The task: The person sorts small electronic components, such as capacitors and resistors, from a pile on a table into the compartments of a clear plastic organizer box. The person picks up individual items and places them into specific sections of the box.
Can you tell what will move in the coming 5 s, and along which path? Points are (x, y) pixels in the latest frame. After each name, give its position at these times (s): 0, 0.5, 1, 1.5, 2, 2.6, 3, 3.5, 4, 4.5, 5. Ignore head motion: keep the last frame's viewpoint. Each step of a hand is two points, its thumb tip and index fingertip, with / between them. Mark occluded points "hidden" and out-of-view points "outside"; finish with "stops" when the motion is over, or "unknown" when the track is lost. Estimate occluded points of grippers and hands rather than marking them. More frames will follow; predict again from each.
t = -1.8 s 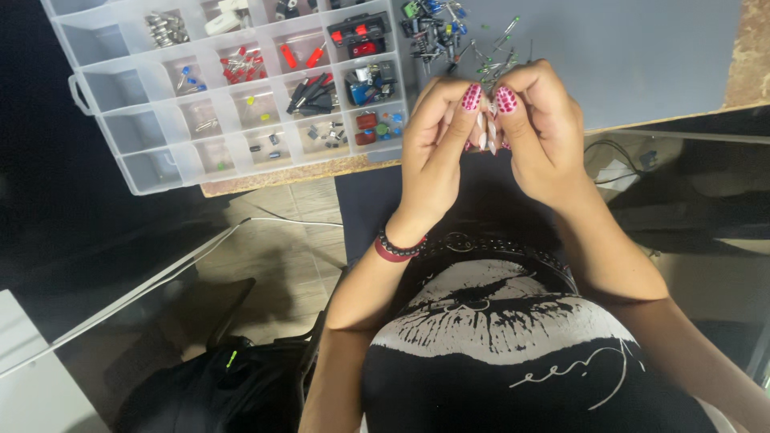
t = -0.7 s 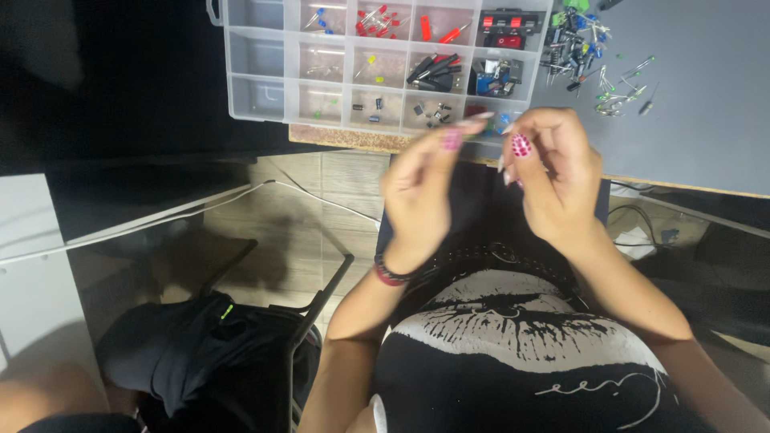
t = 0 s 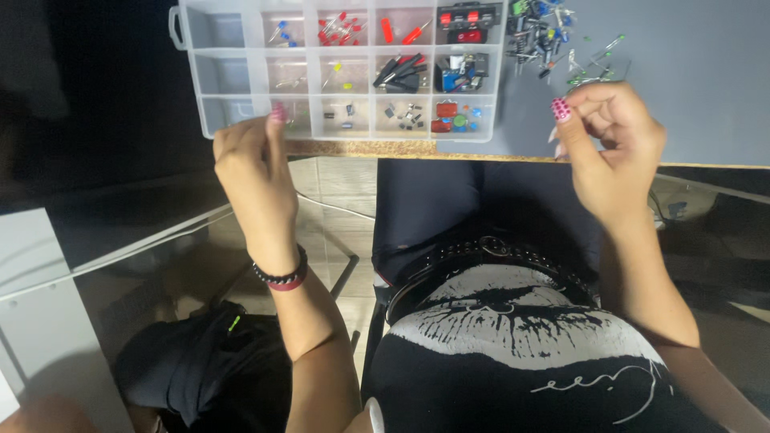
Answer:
small green LED: (611, 46) (611, 46) (608, 46) (604, 47) (598, 57) (500, 126) (487, 125) (468, 149) (299, 125) (287, 113) hidden
left hand: (280, 116)/(283, 120) (297, 114)/(290, 116) (464, 128)/(468, 120) (512, 133)/(516, 132) (516, 117)/(525, 89) (483, 122)/(488, 134) (478, 124)/(475, 133) (457, 147)/(462, 165) (294, 125)/(296, 127) (280, 118)/(275, 108) (282, 117)/(273, 112)
right hand: (562, 110)/(572, 107) (611, 83)/(621, 88) (618, 44)/(632, 24) (613, 49)/(629, 43) (620, 60)/(614, 67) (519, 117)/(504, 147) (500, 118)/(490, 150) (482, 135)/(476, 175) (519, 110)/(517, 134) (558, 97)/(557, 124) (615, 69)/(624, 89)

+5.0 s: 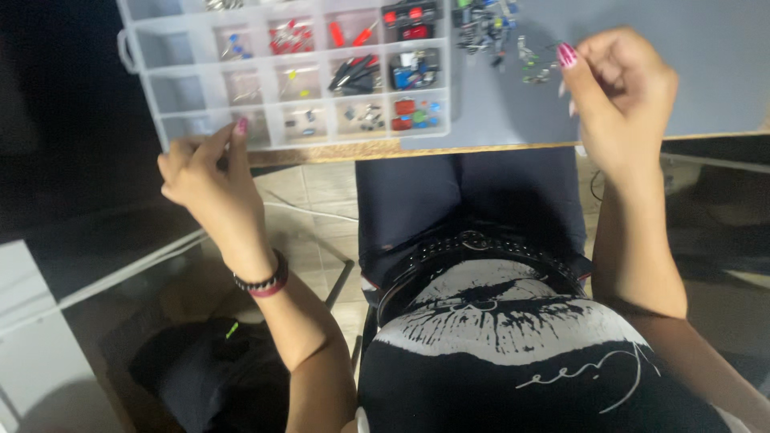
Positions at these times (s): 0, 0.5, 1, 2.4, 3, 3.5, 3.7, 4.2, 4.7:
small green LED: hidden hidden hidden (460, 97) (403, 111) (368, 136) (336, 150) (271, 116) hidden
left hand: (243, 129)/(234, 126) (299, 115)/(303, 120) (375, 110)/(378, 113) (449, 94)/(458, 80) (403, 132)/(393, 118) (370, 154)/(359, 142) (331, 157)/(328, 157) (270, 123)/(265, 115) (252, 129)/(250, 116)
right hand: (565, 52)/(576, 71) (534, 40)/(542, 12) (544, 40)/(539, 23) (463, 108)/(452, 113) (415, 127)/(401, 149) (378, 149)/(364, 164) (361, 177)/(351, 173) (435, 195)/(427, 185) (572, 60)/(572, 41)

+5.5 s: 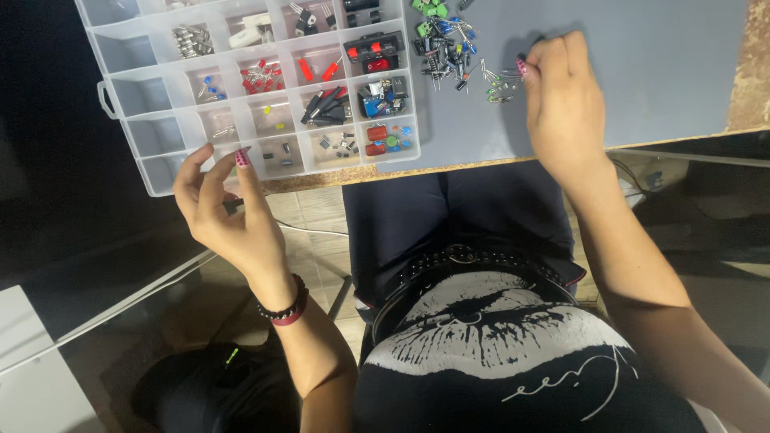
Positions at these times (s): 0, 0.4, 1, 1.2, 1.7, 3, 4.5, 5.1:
small clear LED: hidden hidden hidden hidden hidden (500, 98) (423, 157) (235, 144)
left hand: (241, 158)/(241, 154) (248, 158)/(250, 155) (325, 150)/(330, 141) (367, 147)/(371, 138) (368, 145)/(374, 138) (367, 142)/(372, 136) (415, 159)/(426, 156) (238, 147)/(254, 157)
right hand: (531, 67)/(535, 63) (535, 65)/(532, 61) (519, 107)/(532, 94) (518, 99)/(528, 89) (518, 100)/(522, 96) (508, 104)/(511, 100) (427, 156)/(429, 180) (426, 170)/(432, 179)

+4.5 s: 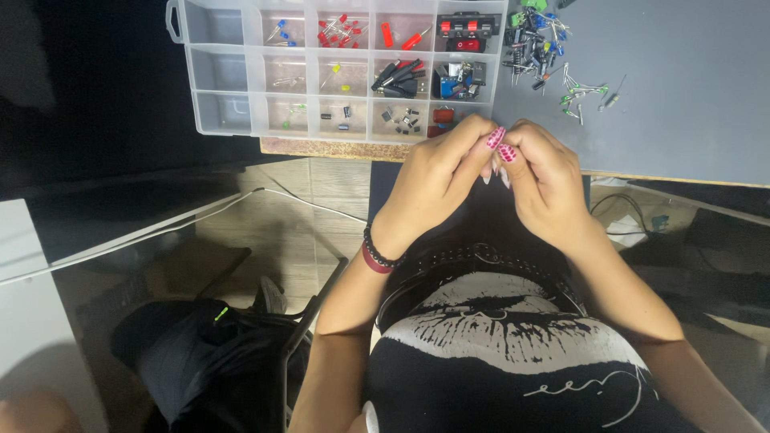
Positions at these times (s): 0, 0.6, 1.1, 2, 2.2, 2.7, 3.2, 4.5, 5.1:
small clear LED: (500, 143) (311, 91) (277, 62) hidden hidden hidden hidden hidden hidden
small green LED: hidden hidden hidden hidden (566, 111) (619, 85) (493, 145) (436, 162) (288, 106)
left hand: (496, 142)/(504, 142) (314, 95)/(325, 110) (268, 66)/(278, 109) (484, 143)/(485, 141) (486, 143)/(485, 141) (485, 144)/(488, 135) (482, 156)/(490, 167) (425, 167)/(436, 159) (285, 114)/(283, 109)
right hand: (504, 143)/(496, 168) (493, 158)/(495, 168) (539, 155)/(545, 167) (569, 118)/(581, 111) (570, 119)/(578, 111) (644, 71)/(663, 57) (504, 143)/(530, 114) (522, 148)/(541, 125) (644, 92)/(667, 86)

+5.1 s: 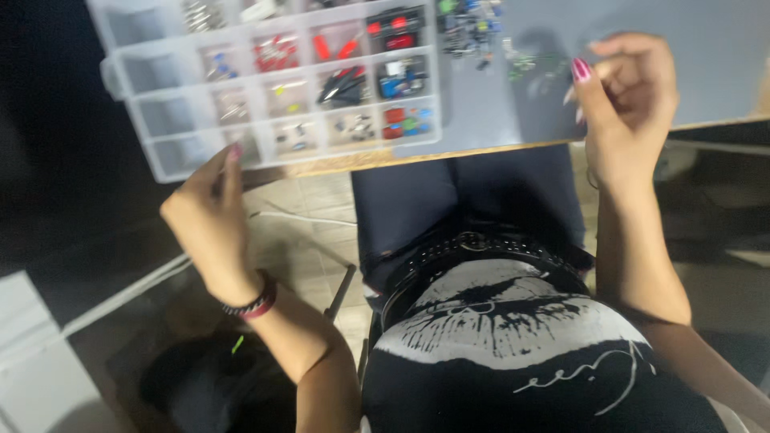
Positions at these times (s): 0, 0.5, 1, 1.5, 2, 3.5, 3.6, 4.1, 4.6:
small black capacitor: (556, 71) (556, 71) (564, 68) (517, 74) (389, 178) (403, 185) (404, 195) (265, 150) hidden
left hand: (235, 154)/(234, 148) (259, 151)/(256, 145) (292, 151)/(293, 143) (335, 163)/(350, 183) (394, 194)/(407, 215) (392, 192)/(402, 231) (389, 198)/(400, 235) (259, 160)/(268, 149) (216, 123)/(209, 104)
right hand: (579, 63)/(599, 54) (553, 83)/(573, 59) (558, 71)/(573, 65) (515, 68)/(530, 102) (388, 173)/(410, 192) (414, 186)/(429, 214) (417, 195)/(429, 222) (487, 146)/(487, 180) (502, 138)/(505, 173)

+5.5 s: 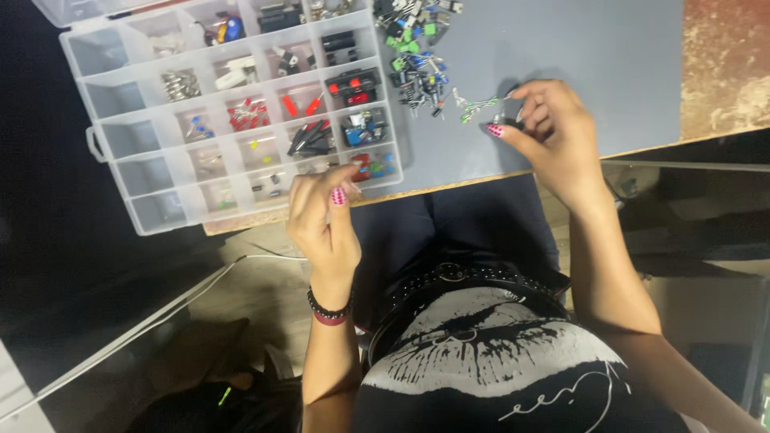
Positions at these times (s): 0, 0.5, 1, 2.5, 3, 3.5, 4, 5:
small clear LED: (497, 118) (497, 118) hidden (490, 128) (447, 166) (401, 198) (385, 201) (202, 155)
left hand: (335, 190)/(356, 168) (358, 187)/(378, 204) (341, 186)/(365, 203) (351, 175)/(371, 191) (413, 190)/(410, 175) (395, 200)/(403, 215) (378, 214)/(385, 209) (192, 166)/(195, 169)
right hand: (499, 129)/(514, 99) (505, 131)/(513, 94) (509, 122)/(505, 99) (488, 133)/(502, 131) (463, 156)/(459, 158) (408, 197)/(402, 195) (397, 196)/(397, 204) (487, 137)/(500, 133)

